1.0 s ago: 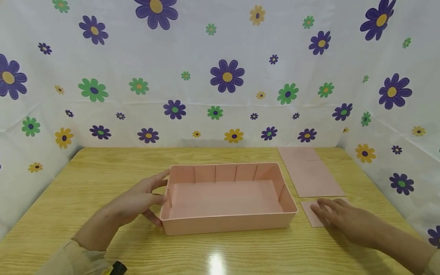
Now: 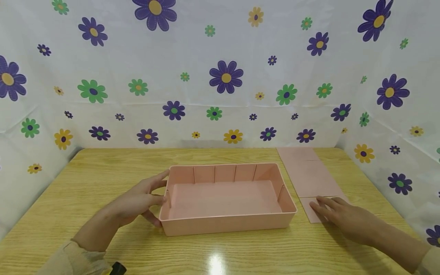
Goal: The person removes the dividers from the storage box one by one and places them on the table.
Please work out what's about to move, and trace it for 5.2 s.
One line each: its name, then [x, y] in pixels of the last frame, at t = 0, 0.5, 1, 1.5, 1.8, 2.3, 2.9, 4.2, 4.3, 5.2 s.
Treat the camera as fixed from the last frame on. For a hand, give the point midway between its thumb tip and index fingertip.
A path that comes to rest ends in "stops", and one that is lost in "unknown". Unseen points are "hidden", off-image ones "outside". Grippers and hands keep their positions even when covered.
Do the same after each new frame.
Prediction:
pink storage box: [227, 199] [227, 199] [227, 199] [227, 199] [227, 199] [227, 199] [227, 198] [226, 192] [227, 192] [222, 176]
right hand: [306, 206] [307, 206] [307, 206] [305, 207] [307, 207] [277, 174] [271, 177] [271, 195] [274, 200] [267, 186]

